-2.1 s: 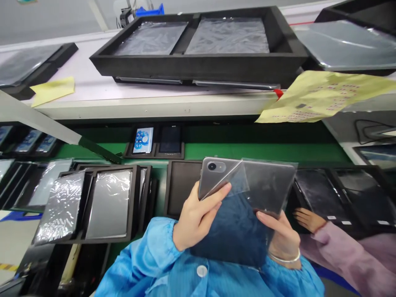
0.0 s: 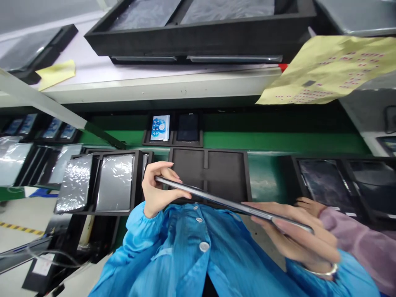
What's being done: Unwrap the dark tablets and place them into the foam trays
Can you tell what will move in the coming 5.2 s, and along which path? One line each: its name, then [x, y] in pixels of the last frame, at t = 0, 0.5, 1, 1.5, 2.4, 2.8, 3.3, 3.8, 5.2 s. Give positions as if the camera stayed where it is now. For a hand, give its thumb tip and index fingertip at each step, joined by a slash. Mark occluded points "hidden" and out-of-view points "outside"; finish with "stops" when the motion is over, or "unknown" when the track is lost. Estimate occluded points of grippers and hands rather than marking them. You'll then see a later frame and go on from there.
dark tablet in clear sleeve: [229, 205] [233, 211] [222, 204] [245, 204] [247, 211] [246, 215] [250, 216] [250, 215] [203, 167]
left hand: [196, 196]/[171, 165] [204, 211]/[172, 176] [227, 215]/[226, 208] [196, 194]/[204, 189] [219, 220]/[226, 221] [228, 236]/[244, 239] [226, 236]/[222, 251] [233, 232]/[241, 238] [196, 169]/[189, 170]
right hand: [258, 216]/[252, 216] [267, 220]/[264, 213] [247, 214]/[238, 198] [257, 203]/[256, 199] [256, 212]/[252, 208] [260, 215]/[253, 215] [255, 214]/[252, 217] [262, 217]/[260, 214] [369, 65]/[353, 69]

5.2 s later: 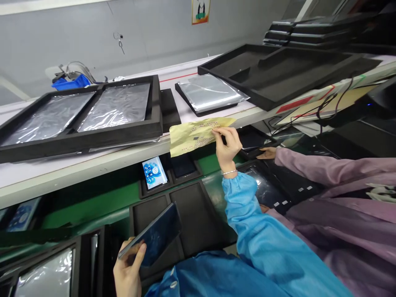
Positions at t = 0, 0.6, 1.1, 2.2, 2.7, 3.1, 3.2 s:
dark tablet in clear sleeve: [155, 235] [167, 222] [188, 222] [186, 225] [187, 227] [194, 211] [195, 211]
left hand: [145, 244]/[140, 246] [156, 234]/[156, 236] [170, 249]/[169, 244] [171, 264]/[169, 262] [175, 261]/[178, 255] [181, 242]/[193, 235] [177, 243]/[191, 230]
right hand: [216, 131]/[213, 132] [215, 133]/[216, 133] [199, 236]/[201, 240] [194, 251]/[199, 258] [211, 217]/[203, 205] [204, 230]/[202, 209] [204, 229]/[202, 210]

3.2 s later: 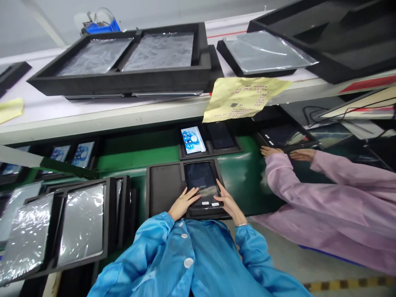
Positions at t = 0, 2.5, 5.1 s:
dark tablet in clear sleeve: [202, 184] [161, 35] [161, 35]
black foam tray: [208, 139] hidden [173, 186]
wrapped tablet with lit screen: [192, 140] hidden [204, 211]
dark tablet in clear sleeve: [222, 135] hidden [195, 211]
right hand: [213, 195]/[213, 181] [234, 176]/[233, 177] [216, 220]/[221, 211]

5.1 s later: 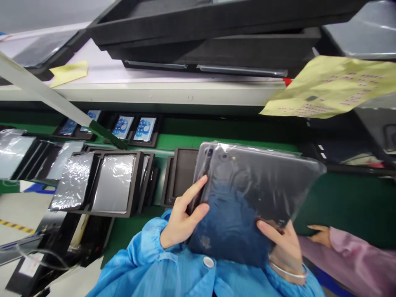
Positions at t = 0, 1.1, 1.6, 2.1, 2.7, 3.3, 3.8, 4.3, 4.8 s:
wrapped tablet with lit screen: [247, 206] [224, 209] [145, 184] [114, 184] [115, 181] stops
dark tablet in clear sleeve: [238, 202] [263, 194] [254, 194] [244, 194] [240, 202] [239, 207] [229, 204] [234, 214] [227, 203]
left hand: [206, 205]/[206, 180] [212, 206]/[196, 191] [135, 184]/[127, 177] [105, 177]/[98, 173] [198, 195]/[207, 188] [195, 202]/[208, 193] [207, 193]/[199, 175] [174, 190]/[177, 188] [192, 197]/[193, 196]
right hand: [254, 219]/[257, 212] [252, 211]/[261, 198] unknown

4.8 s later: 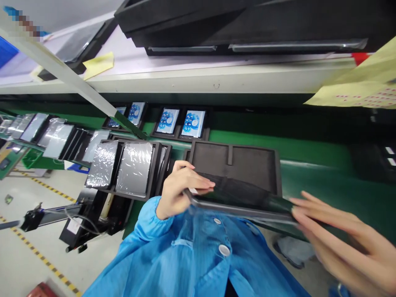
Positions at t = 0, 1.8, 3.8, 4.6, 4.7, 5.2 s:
black foam tray: [234, 169] hidden [232, 172] [320, 192] [322, 192] [324, 194]
dark tablet in clear sleeve: [251, 202] [251, 180] [325, 173] outside outside hidden
black foam tray: [181, 124] [181, 124] [181, 124] [218, 123] [218, 123] [221, 127]
wrapped tablet with lit screen: [168, 121] [168, 121] [168, 121] [204, 117] stops
wrapped tablet with lit screen: [193, 124] [193, 124] [193, 124] [237, 120] [237, 120] [245, 122]
left hand: [211, 191]/[213, 190] [217, 163]/[205, 147] [195, 176]/[192, 168] [217, 148]/[217, 141] [213, 145]/[212, 140] [209, 143]/[212, 142]
right hand: [292, 226]/[292, 212] [335, 221]/[316, 179] [273, 189]/[270, 179] [268, 196]/[266, 188] [265, 196]/[264, 188] [260, 192]/[258, 187]

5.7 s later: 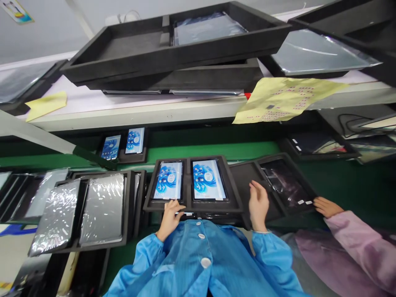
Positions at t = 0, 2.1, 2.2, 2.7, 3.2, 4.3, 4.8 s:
black foam tray: [191, 185] [169, 190] stops
wrapped tablet with lit screen: [168, 181] [190, 206] [190, 206] [211, 213] [215, 214] hidden [229, 248]
wrapped tablet with lit screen: [208, 180] hidden [259, 217] [226, 216] [227, 217] hidden [227, 232]
left hand: [183, 211]/[187, 209] [191, 215]/[198, 204] [192, 215]/[199, 205] [204, 227]/[186, 187] [207, 230]/[187, 185] unknown

